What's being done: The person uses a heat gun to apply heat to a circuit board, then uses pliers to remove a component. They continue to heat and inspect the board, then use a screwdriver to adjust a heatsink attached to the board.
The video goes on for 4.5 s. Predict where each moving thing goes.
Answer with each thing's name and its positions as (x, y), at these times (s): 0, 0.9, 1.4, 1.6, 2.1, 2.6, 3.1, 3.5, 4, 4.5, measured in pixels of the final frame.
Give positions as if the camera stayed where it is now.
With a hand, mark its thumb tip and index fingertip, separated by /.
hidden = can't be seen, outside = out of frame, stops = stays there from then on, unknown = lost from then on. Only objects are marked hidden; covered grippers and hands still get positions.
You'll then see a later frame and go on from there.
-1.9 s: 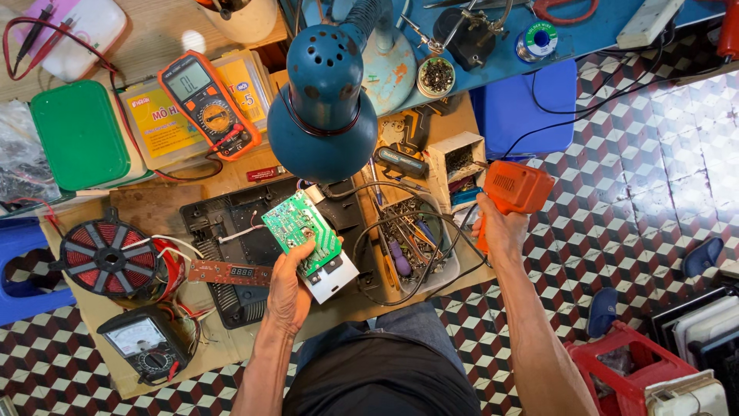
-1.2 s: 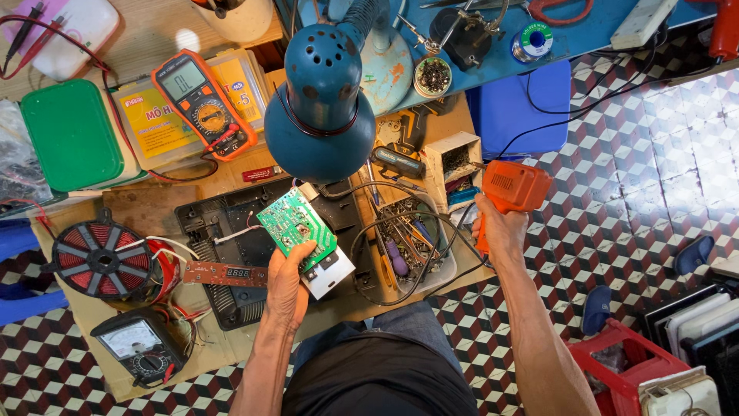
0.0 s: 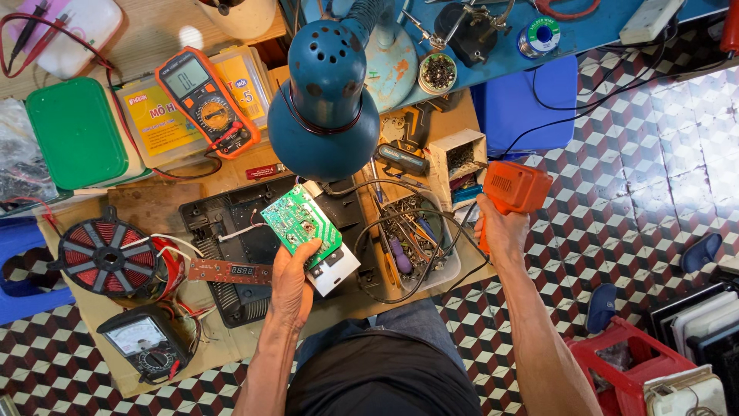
green circuit board with heatsink: (309, 236) (310, 236) (310, 237) (310, 238) (315, 236) (332, 226) stops
orange soldering heat gun: (513, 192) (514, 191) (514, 192) (515, 191) (514, 191) (467, 252) (440, 248) stops
left hand: (313, 242)/(315, 227) (315, 241)/(318, 229) (315, 242)/(318, 231) (315, 242)/(318, 232) (321, 243)/(327, 229) (337, 235)/(341, 218) stops
right hand: (479, 198)/(485, 198) (481, 195)/(485, 197) (481, 196)/(487, 196) (482, 196)/(487, 195) (480, 197)/(486, 192) (427, 269)/(426, 252) (401, 273)/(401, 261) (404, 272)/(404, 260) (405, 274)/(405, 262) (404, 272)/(403, 256)

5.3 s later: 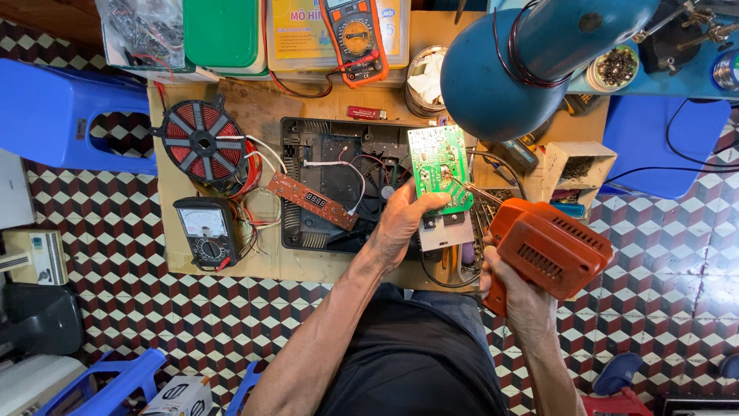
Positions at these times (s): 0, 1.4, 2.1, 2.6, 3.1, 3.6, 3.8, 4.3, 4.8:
left hand: (444, 196)/(449, 180) (431, 177)/(446, 182) (432, 178)/(446, 183) (433, 177)/(446, 184) (431, 176)/(445, 181) (427, 171)/(449, 174) (407, 167)/(444, 167) (407, 166)/(445, 160) (406, 163)/(434, 162)
right hand: (491, 257)/(493, 241) (489, 260)/(491, 249) (487, 264)/(486, 253) (486, 267)/(483, 255) (484, 264)/(480, 258) (479, 265)/(476, 255) (482, 261)/(480, 257) (488, 254)/(490, 238) (482, 253)/(495, 234)

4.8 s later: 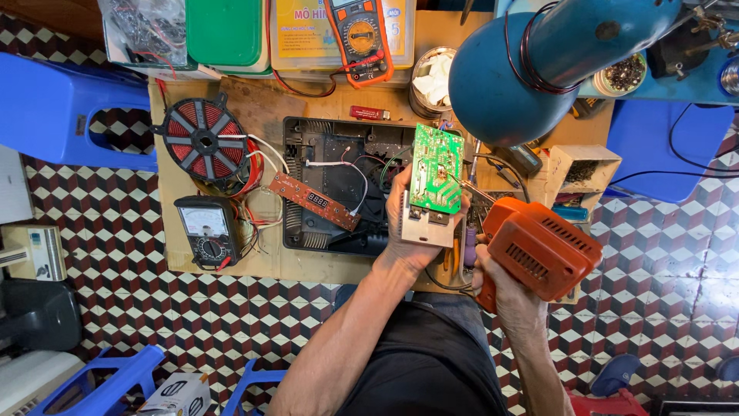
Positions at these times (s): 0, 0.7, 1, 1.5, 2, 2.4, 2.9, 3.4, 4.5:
left hand: (411, 165)/(439, 164) (406, 163)/(434, 164) (406, 163)/(432, 164) (413, 167)/(438, 169) (405, 164)/(433, 166) (410, 166)/(434, 168) (408, 167)/(432, 168) (409, 163)/(431, 167) (445, 184)/(444, 170)
right hand: (486, 255)/(499, 236) (481, 259)/(481, 246) (481, 261)/(482, 248) (481, 263)/(481, 252) (477, 260)/(476, 255) (479, 261)/(479, 248) (478, 261)/(477, 245) stops

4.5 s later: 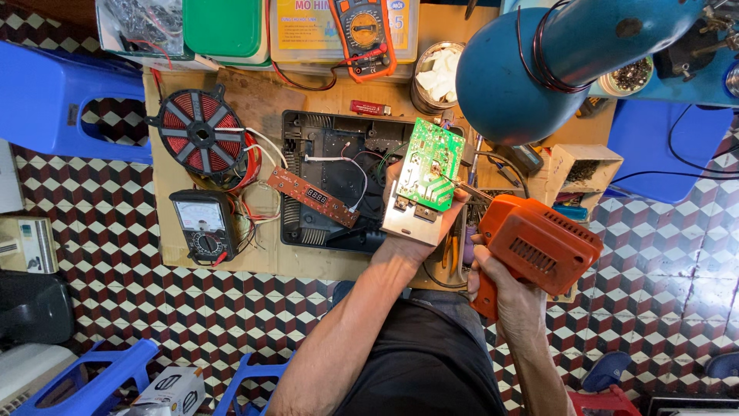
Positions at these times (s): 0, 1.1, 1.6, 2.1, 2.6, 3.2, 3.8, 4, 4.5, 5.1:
green circuit board with heatsink: (426, 179) (407, 182) (420, 201) (439, 208) (451, 200) (442, 206) (405, 192) (389, 178) (376, 165) (395, 129)
orange soldering heat gun: (536, 244) (556, 286) (528, 244) (514, 233) stops
left hand: (448, 183)/(447, 169) (393, 157)/(419, 160) (399, 178)/(433, 178) (429, 192)/(443, 193) (464, 214)/(424, 182) (450, 230)/(421, 180) (400, 181)/(410, 184) (374, 158)/(402, 175) (361, 145)/(384, 163) (359, 133)/(385, 133)
right hand: (482, 256)/(480, 240) (549, 300)/(592, 294) (523, 266)/(560, 257) (485, 249)/(472, 232) (468, 229)/(444, 217) (449, 231)/(435, 223) (454, 216)/(450, 202) (441, 196)/(436, 179) outside (304, 100)/(310, 97)

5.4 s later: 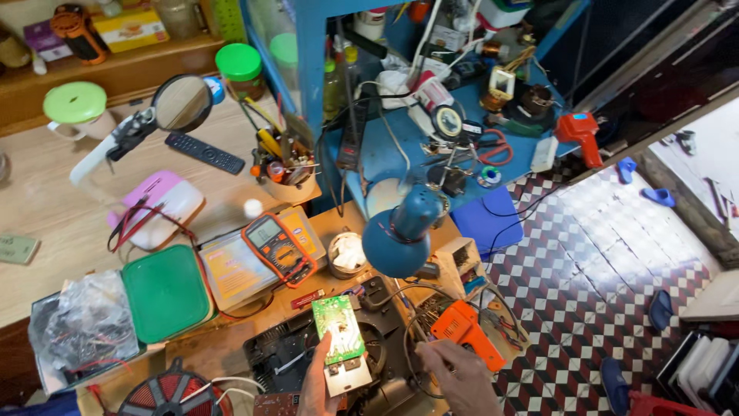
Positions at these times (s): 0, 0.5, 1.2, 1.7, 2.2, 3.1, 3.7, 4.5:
green circuit board with heatsink: (341, 342) (362, 356) (347, 389) (351, 388) (368, 381) (357, 377) (364, 367) (365, 374)
orange-handled screwdriver: hidden hidden hidden hidden (497, 320) (515, 332) (559, 338) (407, 336)
left hand: (327, 336)/(345, 330) (352, 360)/(362, 347) (337, 395)/(343, 379) (342, 392)/(343, 378) (359, 389)/(363, 374) (359, 382)/(360, 365) (368, 385)/(355, 372) (357, 398)/(358, 376)
right hand: (425, 349)/(422, 353) (510, 314)/(499, 308) (522, 278)/(512, 281) (522, 303)/(518, 305) (499, 328)/(497, 313) (532, 333)/(529, 333) (594, 322)/(595, 323) (391, 345)/(395, 346)

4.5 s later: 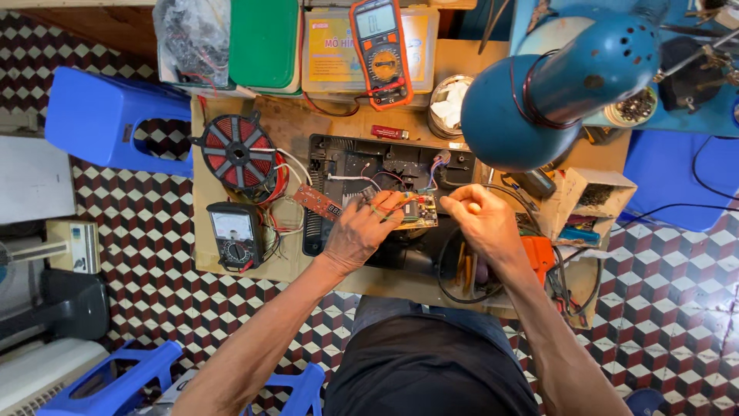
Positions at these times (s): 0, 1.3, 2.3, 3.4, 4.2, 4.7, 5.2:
green circuit board with heatsink: (406, 210) (404, 207) (391, 216) (394, 223) (391, 222) stops
orange-handled screwdriver: (469, 207) (482, 216) (442, 217) (449, 203) (423, 206) (425, 208) (430, 177)
left hand: (387, 223)/(399, 208) (394, 220)/(401, 208) (389, 224)/(394, 216) (385, 236)/(390, 225) (384, 238)/(391, 228) (381, 235)/(389, 224) (374, 241)/(384, 228)
right hand: (448, 203)/(451, 209) (460, 202)/(462, 187) (427, 230)/(431, 222) (432, 207)/(432, 210) (418, 215)/(422, 210) (420, 214)/(425, 211) (409, 178)/(417, 179)

